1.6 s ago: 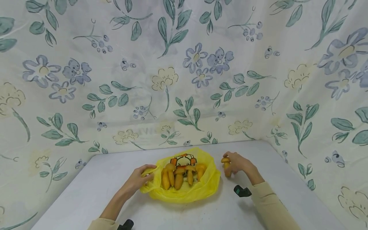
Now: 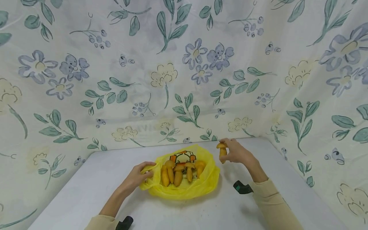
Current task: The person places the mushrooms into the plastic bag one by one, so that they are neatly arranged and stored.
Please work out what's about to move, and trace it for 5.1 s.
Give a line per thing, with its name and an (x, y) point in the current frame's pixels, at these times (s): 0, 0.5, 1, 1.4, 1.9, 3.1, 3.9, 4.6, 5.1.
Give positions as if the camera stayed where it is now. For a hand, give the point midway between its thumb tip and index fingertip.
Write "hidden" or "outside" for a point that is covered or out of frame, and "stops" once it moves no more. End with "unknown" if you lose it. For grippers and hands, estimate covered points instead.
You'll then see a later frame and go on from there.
orange-brown mushroom: (223, 151) (220, 152) (216, 152) (214, 152) (210, 154) (194, 157) (187, 164) (184, 168) (184, 169)
right hand: (210, 150) (208, 151) (204, 151) (203, 152) (198, 153) (182, 155) (174, 161) (171, 166) (171, 167)

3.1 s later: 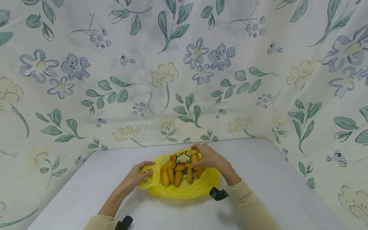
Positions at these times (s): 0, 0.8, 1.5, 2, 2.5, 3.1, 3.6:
orange-brown mushroom: (195, 157) (187, 164) (184, 168) (184, 169) (183, 172) stops
right hand: (182, 155) (175, 161) (171, 166) (172, 167) (172, 167) (172, 166) (175, 161)

